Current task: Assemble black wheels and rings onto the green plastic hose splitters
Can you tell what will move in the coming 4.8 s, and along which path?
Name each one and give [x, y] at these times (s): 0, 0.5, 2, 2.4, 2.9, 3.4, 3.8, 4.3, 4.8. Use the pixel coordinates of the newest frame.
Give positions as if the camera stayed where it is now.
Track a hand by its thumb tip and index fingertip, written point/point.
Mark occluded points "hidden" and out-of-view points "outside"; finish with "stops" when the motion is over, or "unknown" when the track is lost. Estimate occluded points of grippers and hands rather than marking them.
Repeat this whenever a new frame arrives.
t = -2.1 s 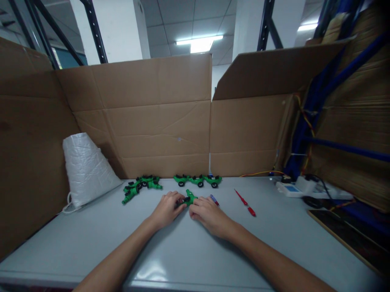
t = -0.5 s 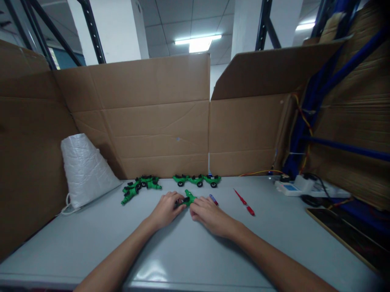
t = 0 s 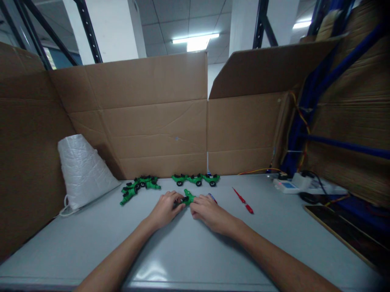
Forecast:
green plastic hose splitter: [188, 198] [188, 198] [188, 200] [191, 203] [191, 208] stops
left hand: [185, 206]/[184, 203] [185, 206]/[185, 203] [189, 205]/[187, 202] [189, 209]/[189, 205] stops
right hand: [194, 214]/[194, 218] [193, 214]/[194, 216] [194, 198]/[192, 201] [195, 197]/[194, 198] [191, 202]/[189, 204] [192, 206]/[188, 207] [193, 206]/[190, 210] [193, 206]/[192, 209] [192, 203]/[190, 205]

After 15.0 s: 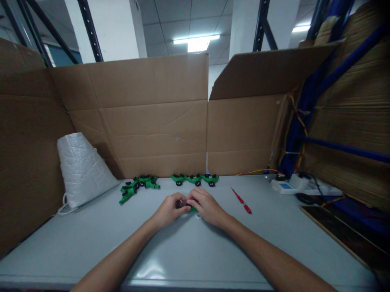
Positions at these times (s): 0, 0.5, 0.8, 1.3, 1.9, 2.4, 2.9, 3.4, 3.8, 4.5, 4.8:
green plastic hose splitter: [192, 209] [192, 209] [192, 210] [192, 209] [191, 209] [191, 209] [189, 202] [188, 201] [190, 203] stops
purple-handled screwdriver: hidden hidden hidden hidden hidden hidden [216, 204] [212, 189] [206, 182] [197, 185] [196, 185]
left hand: [191, 209]/[189, 206] [191, 208]/[188, 207] [191, 209]/[188, 206] [190, 208]/[188, 206] [191, 208]/[188, 207] [190, 208]/[188, 206] [185, 204]/[182, 202] [185, 203]/[184, 200] [187, 206]/[187, 202] [191, 207]/[189, 204] [191, 208]/[189, 205]
right hand: [188, 201]/[190, 205] [188, 200]/[189, 204] [188, 201]/[189, 204] [188, 201]/[188, 204] [188, 201]/[190, 203] [189, 200]/[190, 202] [210, 194]/[213, 195] [210, 187]/[213, 188] [206, 183]/[205, 178] [199, 186]/[199, 181] [198, 188]/[198, 182]

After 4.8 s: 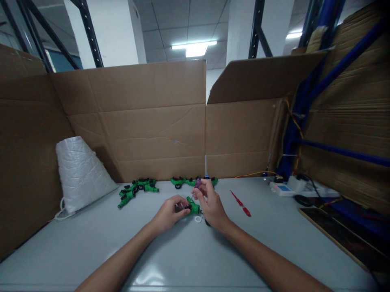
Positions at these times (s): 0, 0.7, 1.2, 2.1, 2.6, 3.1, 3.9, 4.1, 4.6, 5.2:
green plastic hose splitter: [193, 207] [193, 208] [194, 209] [193, 215] stops
right hand: [197, 191]/[198, 185] [194, 193]/[193, 188] [194, 193]/[194, 188] [190, 193]/[187, 192] [190, 193]/[188, 195] [190, 192]/[186, 190] [191, 192]/[190, 193] [190, 192]/[186, 190] [189, 195]/[190, 194] [189, 194]/[189, 195]

